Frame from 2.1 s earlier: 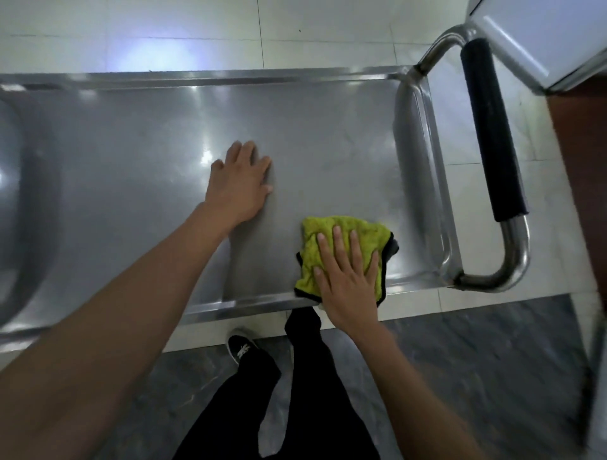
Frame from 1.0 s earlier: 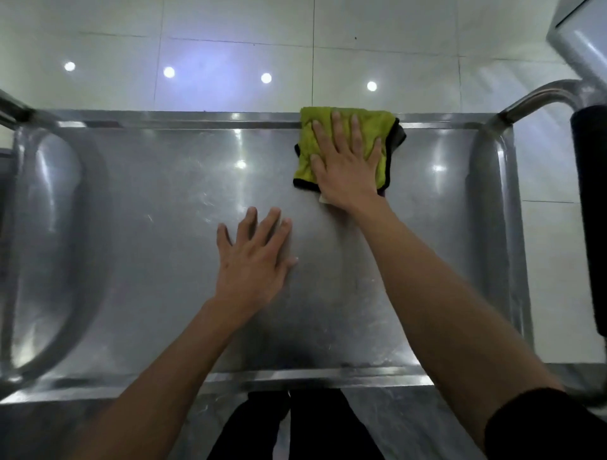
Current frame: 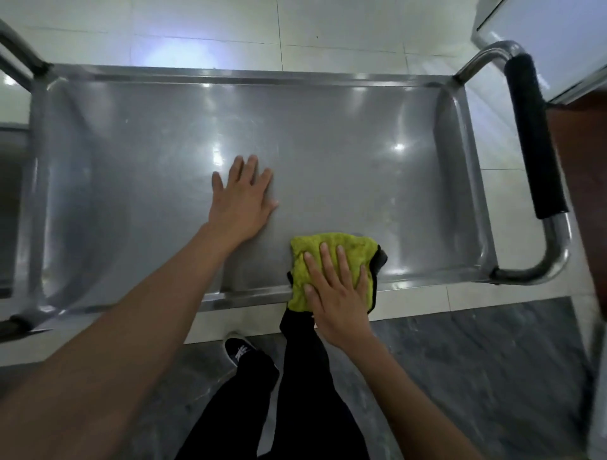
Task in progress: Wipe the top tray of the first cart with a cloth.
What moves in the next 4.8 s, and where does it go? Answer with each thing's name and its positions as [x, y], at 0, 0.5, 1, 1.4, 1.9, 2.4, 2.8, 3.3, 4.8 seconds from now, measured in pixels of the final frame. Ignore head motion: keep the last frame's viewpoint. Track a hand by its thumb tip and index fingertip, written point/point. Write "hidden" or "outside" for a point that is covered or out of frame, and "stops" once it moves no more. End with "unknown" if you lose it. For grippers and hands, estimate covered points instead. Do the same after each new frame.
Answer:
yellow-green cloth with black trim: [335, 271] [299, 183] [275, 80] [291, 188] [272, 268] [236, 164] [223, 79] [228, 183] [161, 79]
left hand: [274, 200]/[264, 170] [240, 193]/[235, 172] [242, 189]/[238, 171] [218, 196]/[217, 174] [190, 230]/[169, 194] [192, 230]/[173, 197] [194, 222]/[177, 193] [146, 224]/[147, 196] [124, 235]/[118, 206]
right hand: [312, 285]/[311, 255] [273, 189]/[275, 161] [250, 85]/[250, 58] [267, 198]/[269, 167] [244, 280]/[249, 247] [206, 169]/[210, 139] [194, 83]/[196, 54] [201, 191]/[205, 159] [129, 86]/[129, 56]

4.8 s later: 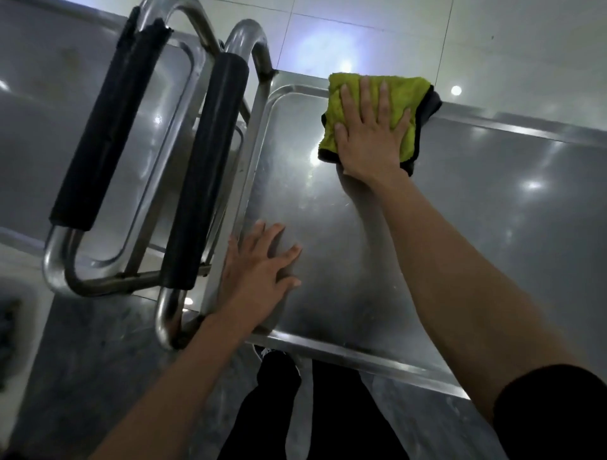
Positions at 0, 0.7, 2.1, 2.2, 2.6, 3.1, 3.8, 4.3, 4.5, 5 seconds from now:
yellow-green cloth with black trim: [376, 120] [332, 298] [268, 306] [261, 307] [269, 282] [277, 254] [302, 118] [338, 210] [362, 262] [390, 357]
left hand: [298, 280]/[297, 246] [260, 336]/[261, 309] [271, 378]/[273, 369] [269, 384]/[274, 373] [272, 373]/[274, 367] [280, 329]/[274, 320] [312, 296]/[268, 303] [312, 298]/[269, 302] [308, 311]/[270, 302] [312, 370]/[300, 343]
right hand: [342, 123]/[351, 89] [301, 303]/[304, 267] [264, 337]/[237, 326] [259, 343]/[231, 333] [261, 308]/[238, 297] [266, 282]/[243, 268] [283, 140]/[266, 117] [316, 232]/[307, 211] [338, 279]/[332, 260] [378, 357]/[373, 337]

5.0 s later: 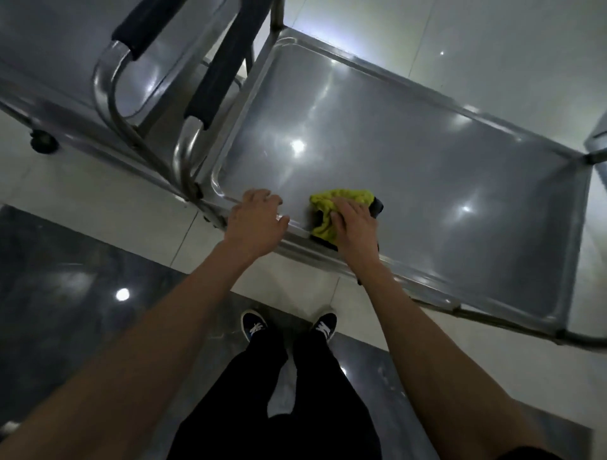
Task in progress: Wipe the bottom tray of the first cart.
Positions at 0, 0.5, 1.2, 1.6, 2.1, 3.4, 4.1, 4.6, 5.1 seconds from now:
yellow-green cloth with black trim: [343, 216] [348, 288] [288, 399] [249, 362] [246, 330] [245, 296] [275, 260] [289, 240] [264, 225]
left hand: [286, 216]/[278, 203] [310, 279]/[310, 268] [265, 377]/[274, 345] [230, 345]/[238, 342] [232, 318]/[247, 317] [237, 285]/[246, 278] [266, 272]/[272, 268] [254, 238]/[256, 235] [244, 240]/[249, 236]
right hand: [336, 212]/[333, 204] [363, 279]/[357, 261] [301, 391]/[286, 374] [272, 363]/[263, 342] [250, 342]/[258, 319] [250, 313]/[256, 298] [287, 255]/[278, 249] [293, 240]/[293, 231] [263, 227]/[267, 215]

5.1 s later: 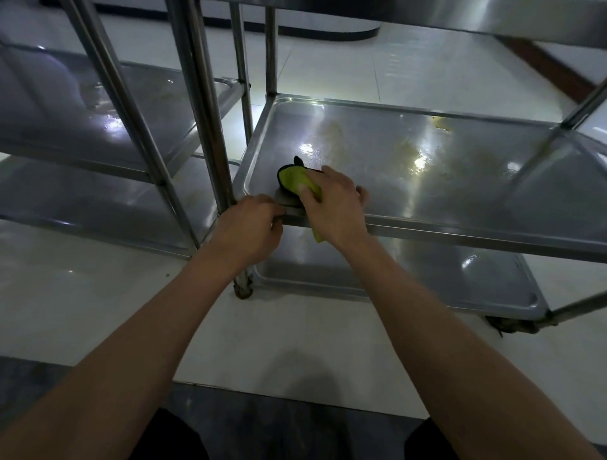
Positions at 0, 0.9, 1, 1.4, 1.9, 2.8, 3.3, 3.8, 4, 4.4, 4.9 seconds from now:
yellow-green cloth with black trim: [305, 190] [266, 184] [262, 183] [280, 182] [283, 182] [444, 193] [428, 189] [311, 163] [298, 161] [269, 155] [350, 158]
left hand: [277, 218]/[284, 216] [264, 223]/[269, 216] [263, 224]/[265, 218] [266, 234]/[267, 215] [271, 214]/[270, 215] [342, 210]/[336, 209] [311, 200]/[305, 197] [304, 204]/[281, 208] [300, 202]/[283, 205] [298, 203]/[277, 204] [315, 187]/[309, 176]
right hand: [306, 186]/[307, 175] [267, 185]/[261, 182] [261, 185]/[252, 180] [281, 186]/[275, 176] [281, 185]/[275, 175] [441, 197]/[436, 184] [417, 194]/[412, 183] [302, 175]/[293, 156] [290, 169]/[280, 152] [262, 158]/[250, 149] [343, 162]/[334, 151]

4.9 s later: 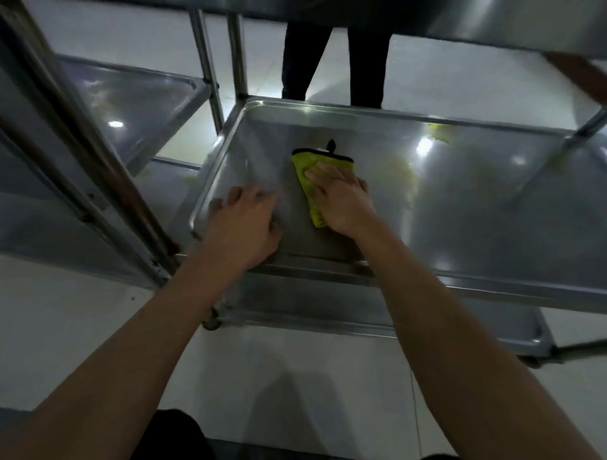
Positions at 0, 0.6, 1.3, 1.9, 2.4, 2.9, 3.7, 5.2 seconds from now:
yellow-green cloth with black trim: [323, 181] [470, 197] [290, 158] [278, 159] [440, 201] [403, 244] [429, 248] outside
left hand: [275, 223]/[270, 206] [304, 216]/[288, 207] [278, 220]/[260, 215] [279, 223]/[265, 209] [281, 227]/[264, 221] [303, 248]/[293, 249] [388, 262]/[374, 267] [505, 275]/[511, 275]
right hand: [313, 187]/[305, 171] [455, 202]/[451, 185] [281, 163]/[272, 149] [269, 159]/[260, 153] [431, 205]/[420, 195] [388, 249]/[383, 229] [427, 250]/[416, 231] outside

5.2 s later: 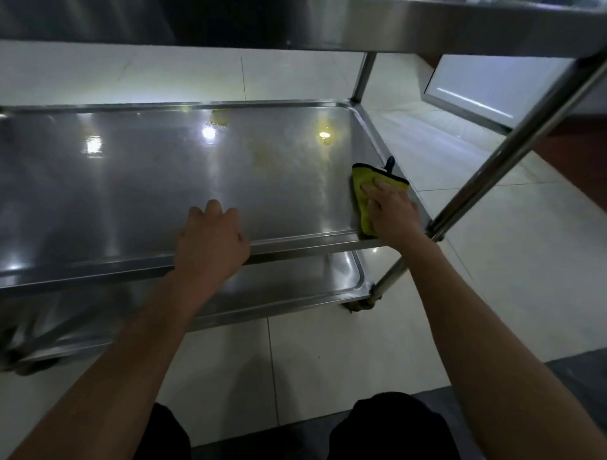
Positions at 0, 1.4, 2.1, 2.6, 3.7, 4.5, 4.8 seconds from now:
yellow-green cloth with black trim: [379, 196] [262, 184] [381, 174] [286, 170] [350, 160] [253, 158] [252, 158]
left hand: [236, 235]/[229, 234] [216, 219]/[209, 222] [231, 218]/[236, 204] [205, 215]/[194, 206] [252, 198]/[242, 194] [254, 206]/[242, 187] [254, 208]/[241, 187]
right hand: [373, 200]/[365, 186] [252, 189]/[243, 176] [370, 177]/[362, 162] [273, 177]/[266, 162] [344, 162]/[336, 151] [245, 161]/[233, 153] [245, 162]/[236, 151]

